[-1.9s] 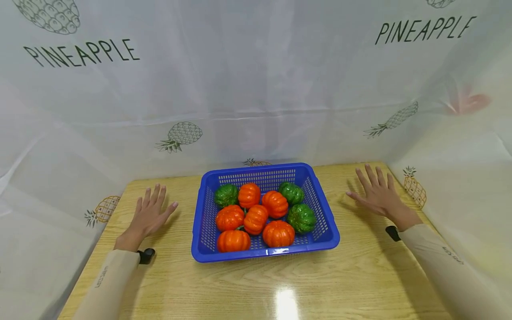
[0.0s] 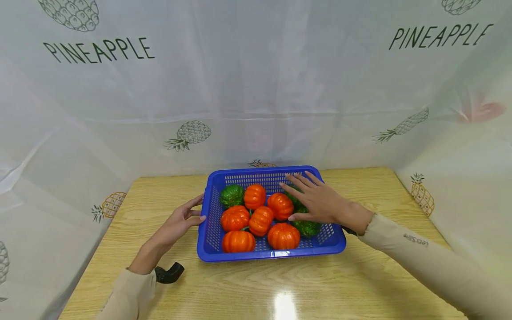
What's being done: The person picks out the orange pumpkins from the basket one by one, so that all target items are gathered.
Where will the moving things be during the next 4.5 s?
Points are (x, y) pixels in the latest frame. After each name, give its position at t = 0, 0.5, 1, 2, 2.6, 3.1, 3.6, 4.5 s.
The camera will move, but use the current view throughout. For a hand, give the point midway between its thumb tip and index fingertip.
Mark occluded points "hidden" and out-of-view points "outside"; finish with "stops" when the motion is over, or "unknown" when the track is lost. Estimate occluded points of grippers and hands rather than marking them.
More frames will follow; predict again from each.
orange toy pumpkin: (281, 206) (281, 206) (280, 206) (281, 202) (288, 192) (306, 181) (327, 176) (340, 182)
right hand: (286, 203) (281, 205) (281, 209) (282, 205) (292, 191) (313, 181) (335, 175) (349, 182)

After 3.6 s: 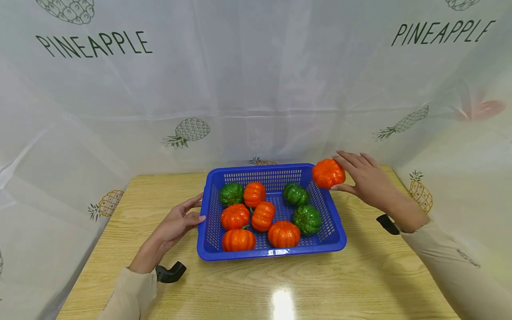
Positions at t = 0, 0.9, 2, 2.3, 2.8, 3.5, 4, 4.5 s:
orange toy pumpkin: (328, 174) (340, 180) (339, 179) (338, 181) (338, 183) (345, 189) (353, 195) (353, 195)
right hand: (336, 173) (349, 180) (345, 177) (344, 177) (345, 173) (313, 177) (286, 204) (282, 232)

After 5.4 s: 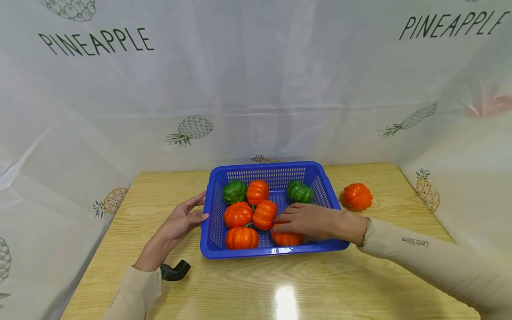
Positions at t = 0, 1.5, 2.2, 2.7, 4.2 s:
orange toy pumpkin: (287, 234) (295, 218) (311, 203) (337, 189) (387, 187)
right hand: (288, 239) (299, 219) (315, 204) (345, 189) (397, 189)

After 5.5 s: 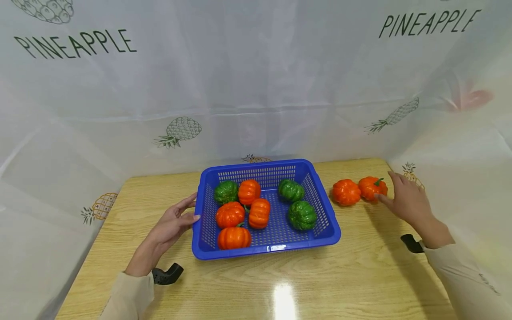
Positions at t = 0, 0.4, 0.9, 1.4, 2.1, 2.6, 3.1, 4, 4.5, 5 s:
orange toy pumpkin: (259, 213) (259, 213) (259, 213) (259, 213) (259, 215) (259, 215) (264, 214) (272, 207) (289, 203) (309, 196)
right hand: (388, 186) (351, 180) (300, 186) (270, 200) (253, 214) (257, 217) (264, 214) (275, 207) (293, 203) (316, 197)

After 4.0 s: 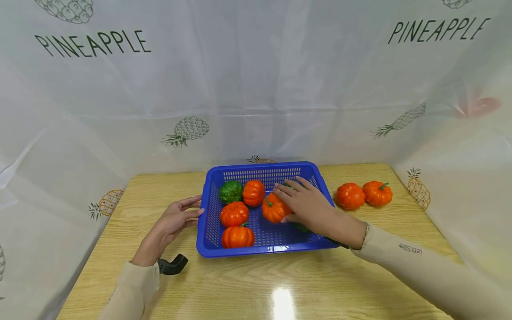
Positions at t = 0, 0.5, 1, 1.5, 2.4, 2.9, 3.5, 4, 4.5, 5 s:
orange toy pumpkin: (277, 208) (294, 204) (314, 198) (341, 197) (360, 210) (357, 220) (356, 221) (353, 216) (352, 213) (352, 211)
right hand: (280, 208) (298, 204) (321, 199) (348, 199) (370, 214) (367, 225) (368, 226) (364, 220) (364, 216) (346, 196)

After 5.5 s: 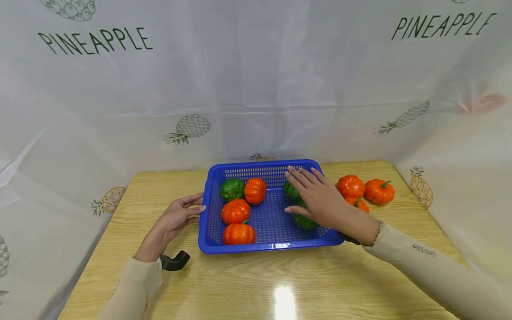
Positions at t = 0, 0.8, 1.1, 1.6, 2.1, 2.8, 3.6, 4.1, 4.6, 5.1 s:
orange toy pumpkin: (255, 190) (255, 190) (255, 190) (256, 191) (264, 191) (267, 192) (275, 193) (298, 190) (326, 192) (351, 194)
right hand: (289, 193) (260, 193) (256, 193) (254, 196) (262, 193) (270, 193) (279, 193) (305, 193) (335, 196) (365, 200)

